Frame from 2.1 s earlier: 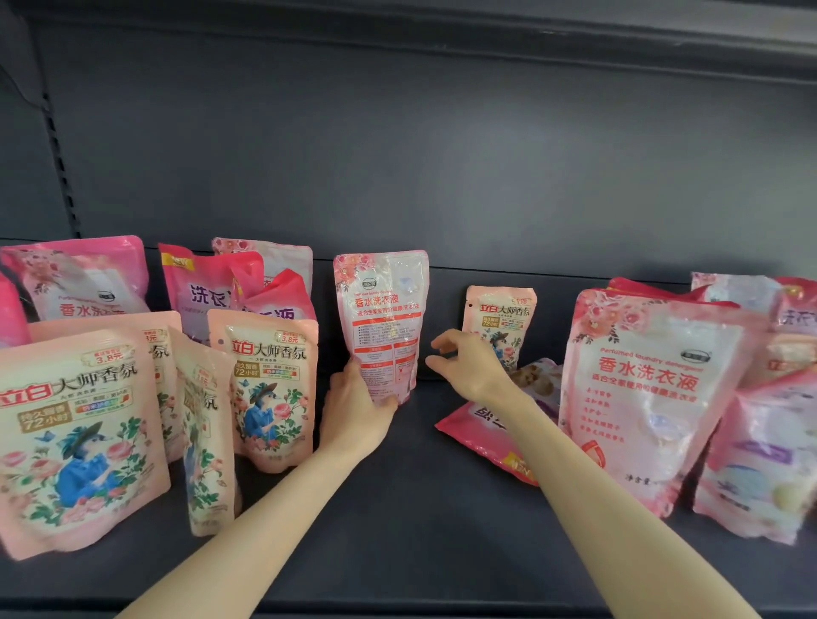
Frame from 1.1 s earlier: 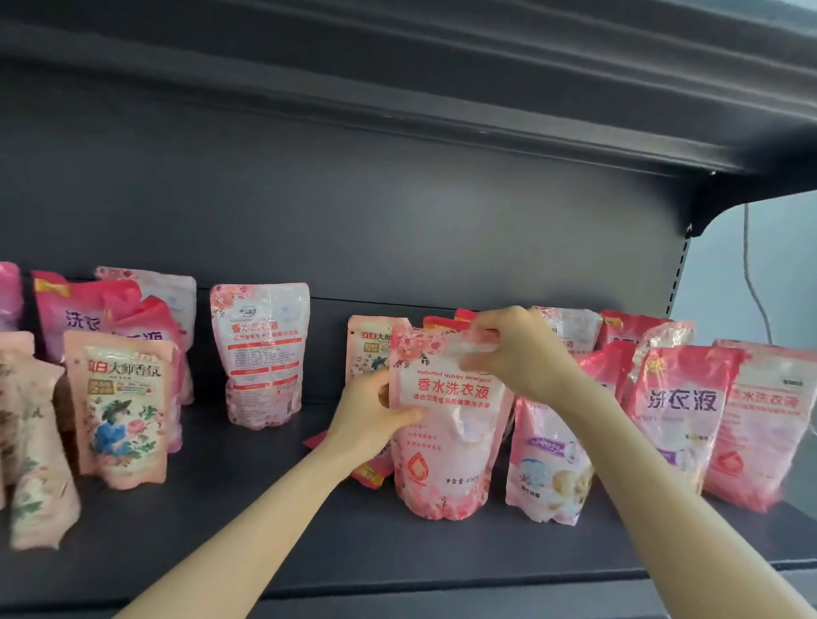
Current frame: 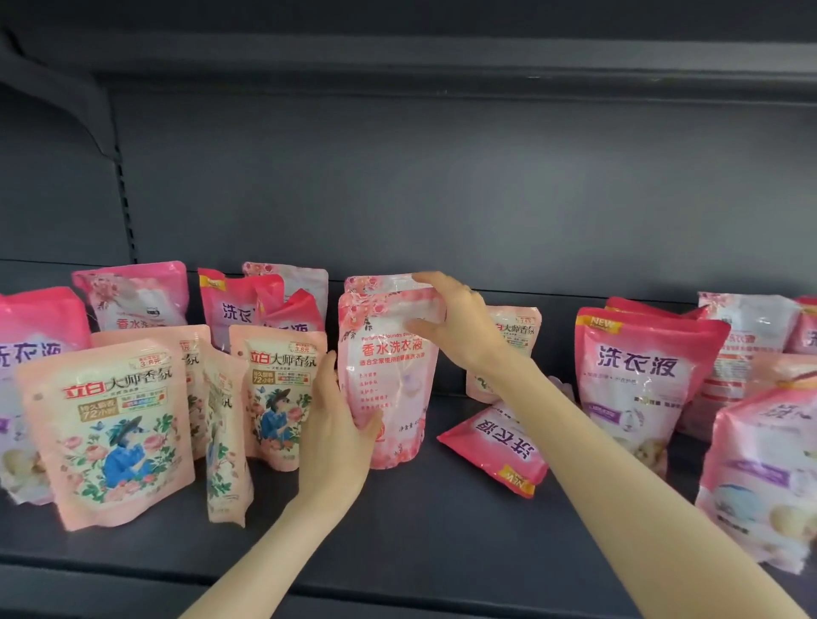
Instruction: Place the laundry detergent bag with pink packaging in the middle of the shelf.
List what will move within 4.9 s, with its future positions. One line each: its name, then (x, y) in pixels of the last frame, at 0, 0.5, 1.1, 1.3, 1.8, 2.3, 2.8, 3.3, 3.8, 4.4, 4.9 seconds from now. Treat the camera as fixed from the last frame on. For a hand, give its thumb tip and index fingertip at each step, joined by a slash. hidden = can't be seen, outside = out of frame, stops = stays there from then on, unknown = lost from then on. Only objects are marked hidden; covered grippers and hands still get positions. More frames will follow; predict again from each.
light pink floral perfumed detergent pouch: (387, 376) (433, 334) stops
hot pink detergent pouch: (504, 443) (513, 435) (511, 451) (512, 453) (513, 455) (515, 420) (514, 397) (428, 408) (363, 399) stops
left hand: (382, 404)/(331, 348) (486, 446)/(472, 416) (491, 474)/(460, 445) (493, 484)/(473, 449) (498, 465)/(497, 442) (504, 426)/(496, 395) (506, 437)/(496, 391) (425, 466)/(410, 409) (366, 449)/(324, 408) (353, 470)/(317, 435) (378, 473)/(366, 461)
right hand: (408, 319)/(413, 274) (513, 438)/(511, 416) (517, 479)/(521, 480) (516, 506)/(517, 481) (537, 489)/(523, 475) (548, 353)/(540, 366) (528, 402)/(528, 368) (446, 417)/(453, 367) (382, 426)/(397, 361) (383, 424)/(406, 354) (424, 407)/(427, 374)

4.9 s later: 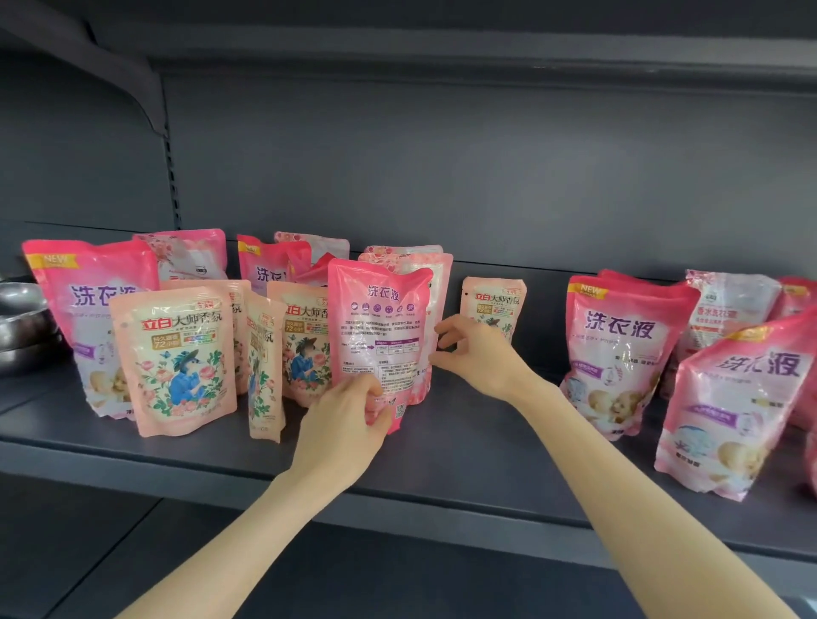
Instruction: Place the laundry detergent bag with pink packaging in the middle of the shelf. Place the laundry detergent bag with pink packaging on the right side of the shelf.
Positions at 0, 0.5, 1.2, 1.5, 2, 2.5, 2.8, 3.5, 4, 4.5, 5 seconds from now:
small peach illustrated detergent pouch: (490, 316) (490, 316) (491, 321) (492, 332) (482, 367) (468, 374) stops
left hand: (390, 401)/(380, 391) (483, 357)/(471, 340) (482, 335)/(462, 330) (474, 340)/(464, 340) (463, 387)/(452, 375) (455, 395)/(440, 373) (451, 398)/(438, 385) (496, 374)/(482, 365) (762, 299)/(736, 270) outside outside
right hand: (429, 353)/(434, 327) (506, 324)/(512, 306) (497, 311)/(513, 304) (502, 318)/(518, 311) (491, 349)/(513, 335) (480, 368)/(490, 343) (482, 372)/(494, 352) (557, 355)/(562, 333) outside outside outside

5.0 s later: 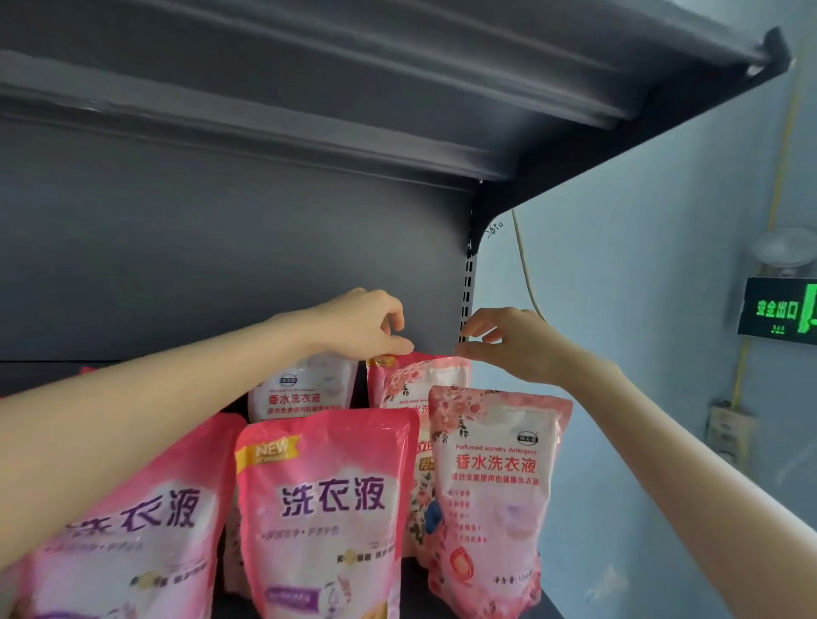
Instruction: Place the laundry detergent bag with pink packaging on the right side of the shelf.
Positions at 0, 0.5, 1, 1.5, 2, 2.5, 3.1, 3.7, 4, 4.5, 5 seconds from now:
light pink floral perfumed detergent pouch: (419, 389) (421, 400) (427, 358) (393, 299) (378, 239) outside outside outside outside outside outside
left hand: (417, 345)/(403, 333) (417, 375)/(396, 382) (408, 315)/(401, 307) (367, 309)/(369, 287) (322, 235)/(322, 192) outside outside outside outside unknown
right hand: (453, 345)/(459, 333) (452, 365)/(452, 360) (446, 286)/(459, 291) (426, 266)/(437, 237) (421, 223)/(417, 200) outside outside outside outside outside outside

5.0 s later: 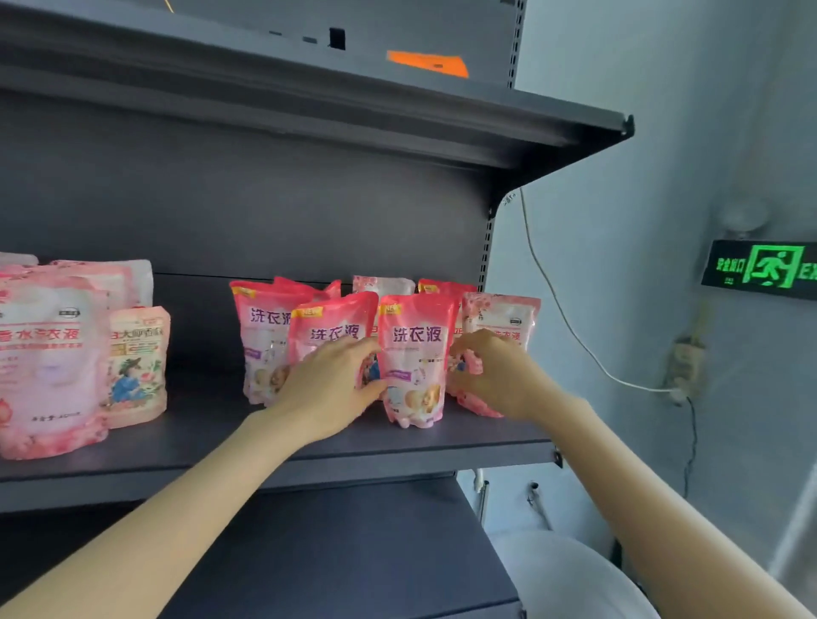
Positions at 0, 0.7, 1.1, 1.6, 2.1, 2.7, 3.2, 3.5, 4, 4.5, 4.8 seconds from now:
light pink floral perfumed detergent pouch: (498, 334) (497, 349) (493, 357) (494, 341) (263, 371) (175, 363) (176, 361) (172, 359) (161, 358) stops
left hand: (392, 370)/(387, 333) (510, 360)/(479, 309) (504, 373)/(474, 344) (517, 365)/(489, 334) (270, 400)/(241, 359) (150, 382)/(141, 347) (148, 377)/(134, 350) (126, 375)/(114, 369) (244, 364)/(244, 355) (449, 386)/(437, 360) (443, 387)/(388, 343)
right hand: (448, 368)/(445, 345) (514, 339)/(536, 298) (510, 350)/(511, 336) (520, 324)/(520, 317) (285, 353)/(291, 334) (182, 347)/(193, 326) (182, 351)/(201, 333) (197, 360)/(211, 341) (317, 351)/(323, 333) (498, 376)/(495, 364) (489, 364)/(488, 351)

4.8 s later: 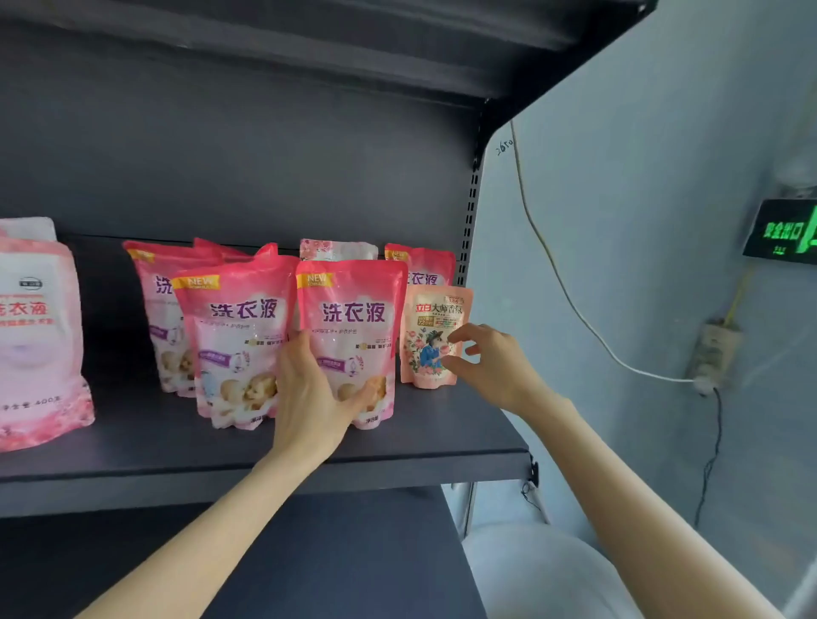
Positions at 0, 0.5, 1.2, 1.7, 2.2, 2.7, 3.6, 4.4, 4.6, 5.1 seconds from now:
hot pink detergent pouch: (350, 340) (366, 336) (400, 325) (413, 309) (411, 307) (425, 306) stops
small peach illustrated detergent pouch: (434, 336) (437, 335) (477, 318) (480, 322) (466, 318) (348, 324) (122, 369) (106, 370) stops
hot pink detergent pouch with bent top: (237, 341) (237, 341) (237, 341) (237, 341) (237, 341) (237, 341) (237, 341) (237, 341) (236, 341) (275, 336)
left hand: (378, 383)/(309, 324) (400, 379)/(338, 321) (424, 362)/(382, 328) (430, 343)/(398, 321) (432, 333)/(408, 308) (340, 364)/(328, 332) (72, 405)/(36, 376) (159, 417)/(144, 384) (227, 398)/(189, 346) (271, 401)/(255, 363)
right hand: (443, 353)/(446, 336) (431, 349)/(455, 316) (471, 334)/(476, 322) (475, 333)/(480, 319) (461, 331)/(464, 317) (348, 343)/(348, 321) (97, 385)/(128, 358) (222, 379)/(236, 370) (245, 369)/(278, 344) (281, 367)/(299, 341)

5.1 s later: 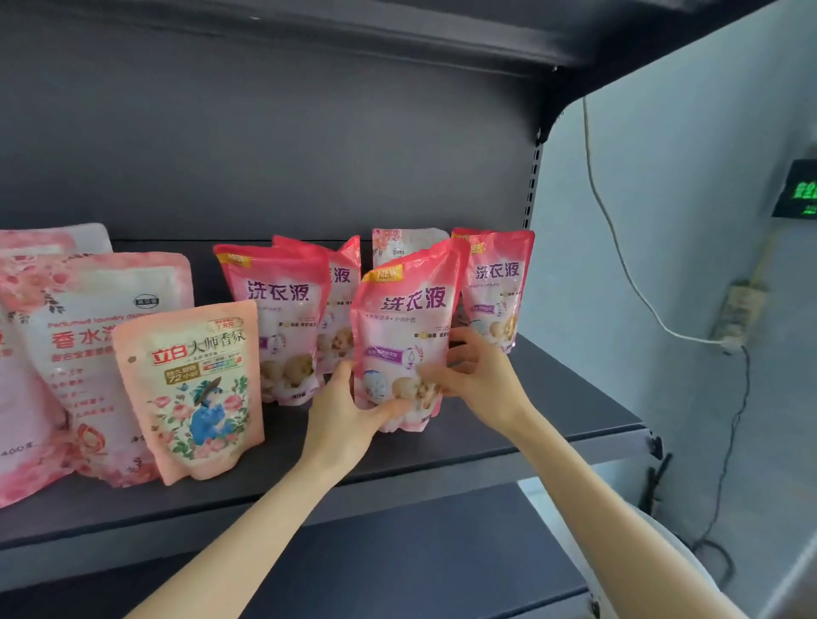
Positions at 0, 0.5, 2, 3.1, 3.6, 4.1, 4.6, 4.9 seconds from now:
hot pink detergent pouch with bent top: (403, 336) (515, 300) (527, 302) (519, 300) (521, 300) (521, 300) (536, 298) (537, 301)
left hand: (411, 403)/(378, 365) (523, 354)/(485, 330) (505, 243)/(492, 245) (499, 280)/(467, 285) (521, 300)/(491, 290) (512, 304)/(492, 295) (515, 311)/(477, 279) (463, 311)/(450, 287)
right hand: (419, 367)/(431, 339) (526, 325)/(535, 301) (533, 257)/(541, 248) (511, 252)/(525, 251) (510, 254)/(517, 250) (514, 251)/(519, 248) (517, 245)/(509, 233) (490, 252)/(479, 238)

